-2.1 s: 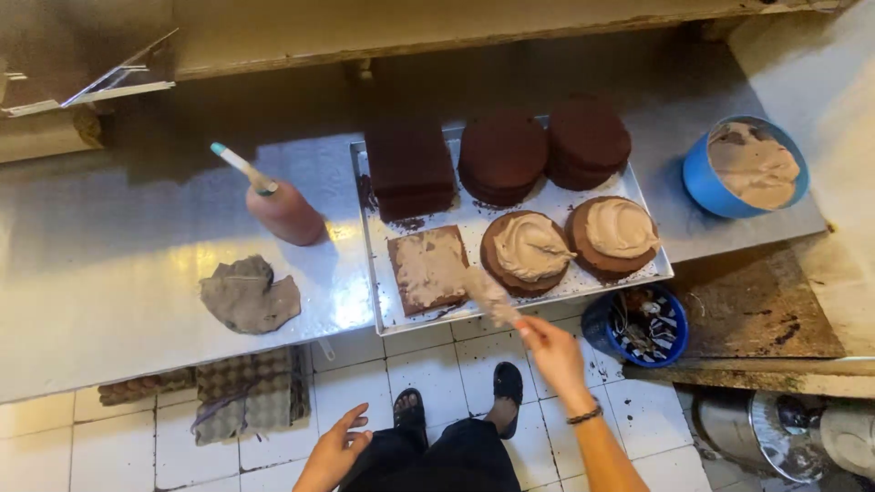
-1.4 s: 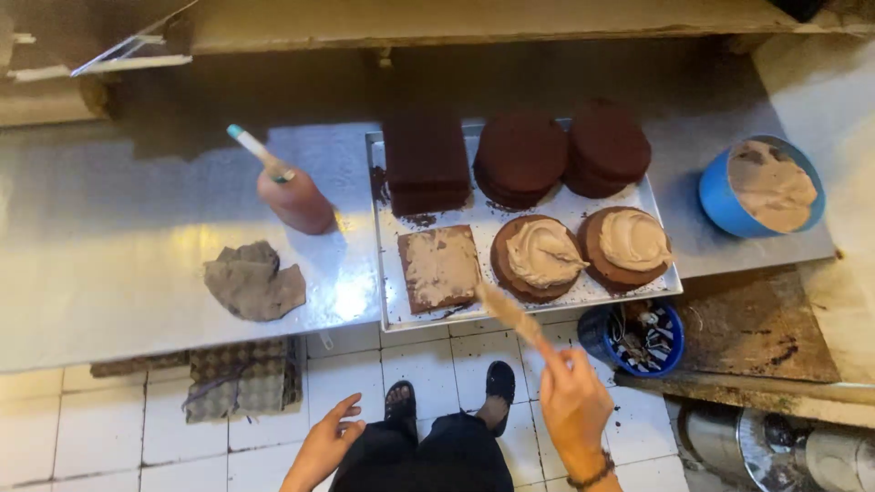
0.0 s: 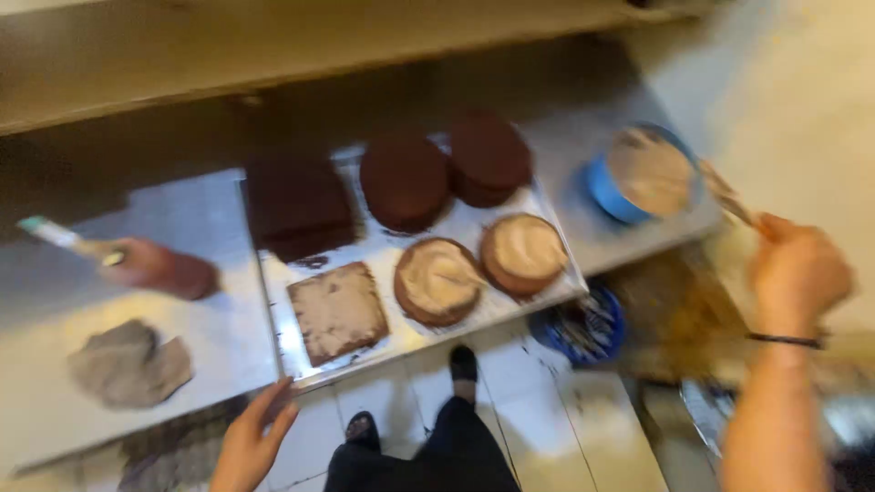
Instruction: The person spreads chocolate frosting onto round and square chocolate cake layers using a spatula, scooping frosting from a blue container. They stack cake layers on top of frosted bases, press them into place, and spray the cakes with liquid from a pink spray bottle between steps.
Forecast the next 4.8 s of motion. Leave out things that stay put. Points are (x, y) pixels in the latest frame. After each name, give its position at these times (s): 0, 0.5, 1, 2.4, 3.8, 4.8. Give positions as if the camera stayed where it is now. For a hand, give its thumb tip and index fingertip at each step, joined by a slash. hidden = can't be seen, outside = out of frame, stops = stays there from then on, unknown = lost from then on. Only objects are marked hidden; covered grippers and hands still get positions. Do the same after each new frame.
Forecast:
orange-handled spatula: (730, 200) (665, 203) stops
square chocolate cake layer: (294, 195) (294, 195) (305, 199) (339, 311) (346, 305) (346, 305)
round chocolate cake layer: (405, 176) (405, 176) (405, 176) (405, 176) (408, 181) (446, 278)
left hand: (293, 414)/(287, 384) (251, 213)/(227, 212) (279, 209)/(248, 197) (281, 345)/(279, 305) (376, 169)/(353, 162) (421, 260)/(410, 243)
right hand: (762, 238)/(764, 228) (390, 210)/(386, 184) (347, 206)/(352, 185) (380, 321)/(385, 287) (450, 196)/(460, 180) (485, 280)/(498, 257)

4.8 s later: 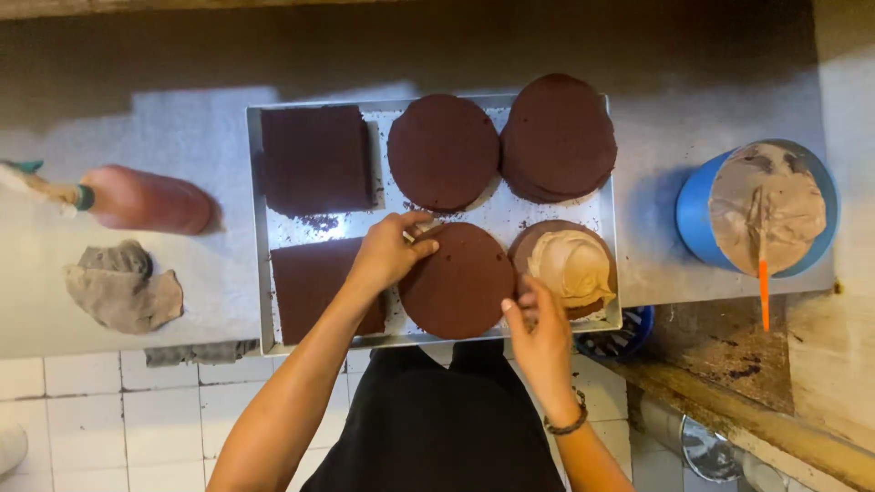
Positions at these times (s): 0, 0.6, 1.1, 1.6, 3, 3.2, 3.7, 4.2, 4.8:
round chocolate cake layer: (561, 135) (561, 135) (561, 135) (561, 135) (569, 275) stops
left hand: (436, 249)/(429, 223) (409, 230)/(402, 203) (377, 243)/(369, 211) (372, 261)/(363, 224) (537, 255)/(534, 223) (526, 232)/(521, 201) (460, 254)/(453, 221) (464, 258)/(460, 223) (560, 325)/(570, 282)
right hand: (499, 301)/(524, 275) (434, 328)/(442, 269) (457, 303)/(451, 261) (472, 312)/(462, 271) (604, 298)/(623, 278) (605, 301)/(636, 267) (531, 286)/(535, 247) (529, 284)/(533, 244) (708, 245)/(666, 211)

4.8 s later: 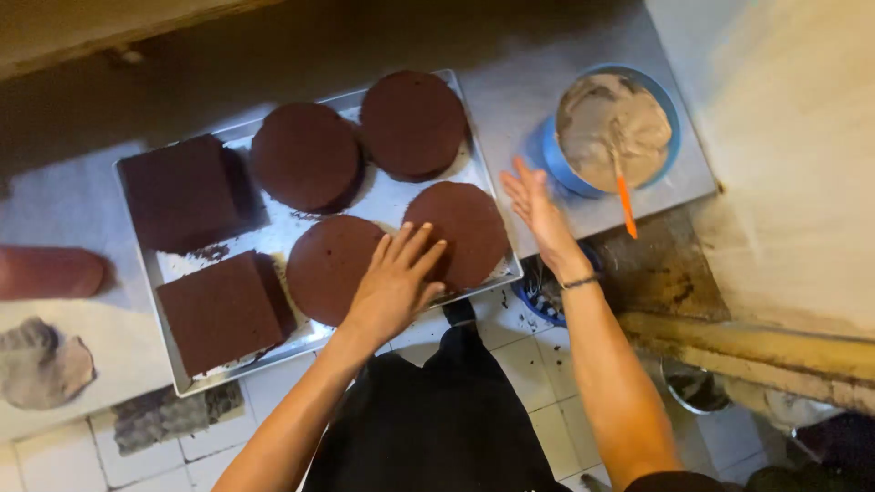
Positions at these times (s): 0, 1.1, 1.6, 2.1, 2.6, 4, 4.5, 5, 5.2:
left hand: (442, 283)/(442, 241) (428, 255)/(402, 203) (234, 351)/(216, 318) (251, 346)/(226, 317) (213, 348)/(178, 319) (219, 345)/(197, 329) (325, 323)/(309, 294) (372, 325)/(344, 278) (270, 321)/(219, 283)
right hand: (546, 172)/(520, 156) (492, 177)/(478, 142) (454, 213)/(445, 189) (412, 314)/(418, 279) (529, 244)/(532, 198) (360, 366)/(347, 308) (328, 298)/(333, 252) (404, 156)/(386, 144) (459, 217)/(442, 168)

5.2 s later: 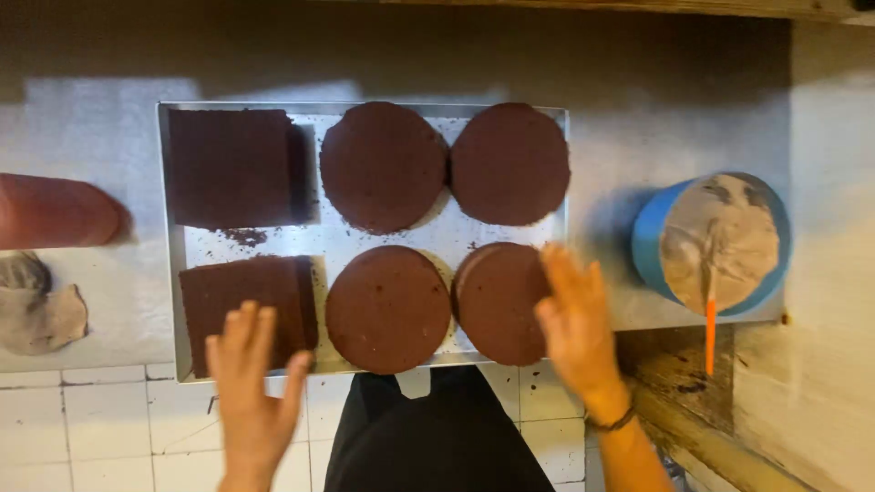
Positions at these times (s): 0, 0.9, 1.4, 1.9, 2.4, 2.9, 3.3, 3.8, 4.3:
metal baking tray of cakes: (366, 241) (366, 241) (386, 242) (381, 283) (434, 317) (433, 270) (401, 285) (413, 284) (419, 279)
square chocolate cake layer: (246, 303) (246, 303) (246, 303) (371, 391) (525, 414) (526, 332) (538, 295) (538, 217) (541, 199)
round chocolate cake layer: (388, 309) (388, 309) (388, 309) (452, 300) (499, 299) (501, 221) (434, 231) (407, 226) (408, 216)
round chocolate cake layer: (506, 303) (506, 303) (506, 303) (532, 226) (476, 196) (475, 104) (323, 156) (273, 211) (271, 205)
round chocolate cake layer: (510, 163) (510, 163) (510, 163) (425, 115) (327, 179) (345, 123) (257, 252) (287, 330) (298, 344)
round chocolate cake layer: (383, 167) (383, 167) (383, 167) (338, 223) (358, 327) (369, 256) (355, 344) (406, 381) (368, 412)
square chocolate cake layer: (230, 168) (230, 168) (230, 168) (249, 328) (391, 457) (404, 369) (463, 409) (537, 369) (534, 358)
left hand: (309, 358)/(266, 310) (137, 336)/(131, 314) (201, 284)/(197, 268) (310, 410)/(296, 397) (444, 465)/(455, 455) (300, 219)/(296, 217) (297, 343)/(299, 349) (370, 385)/(383, 388) (308, 446)/(326, 435)
right hand: (544, 306)/(546, 250) (545, 396)/(566, 361) (524, 369)/(518, 358) (604, 289)/(579, 269) (656, 375)/(646, 354) (554, 438)/(536, 409) (624, 381)/(605, 353) (597, 275)/(625, 248) (277, 240)/(288, 177)

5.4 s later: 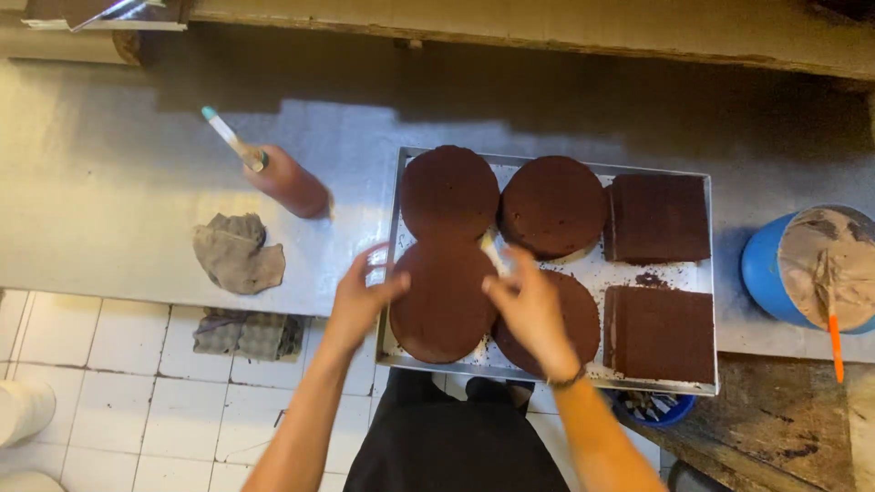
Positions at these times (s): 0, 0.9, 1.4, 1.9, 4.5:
pink spray bottle: (286, 180) (286, 180) (286, 180) (286, 180) (288, 158)
round chocolate cake layer: (442, 298) (452, 196) stops
round chocolate cake layer: (569, 317) (567, 327) (573, 322) (581, 207) (564, 202)
left hand: (417, 279)/(389, 245) (510, 316)/(501, 285) (526, 308)/(525, 258) (546, 192)/(544, 158) (310, 181)/(286, 151)
right hand: (486, 281)/(504, 248) (600, 344)/(607, 322) (590, 334)/(608, 304) (627, 234)/(643, 216) outside

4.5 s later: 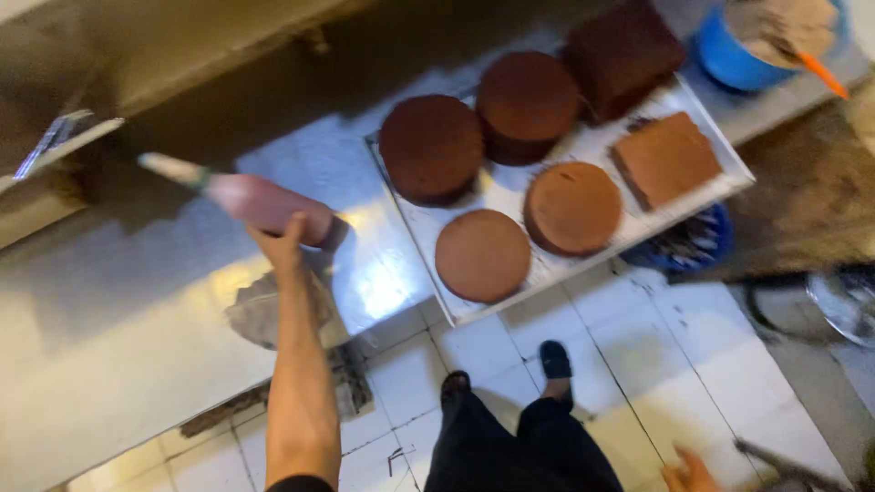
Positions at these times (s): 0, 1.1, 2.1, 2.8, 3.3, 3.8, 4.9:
pink spray bottle: (267, 206) outside outside outside outside outside outside
left hand: (298, 218)/(260, 206) outside/(557, 480) outside/(535, 491) outside outside outside outside
right hand: (664, 469)/(679, 443) (572, 474)/(570, 464) outside outside outside outside outside

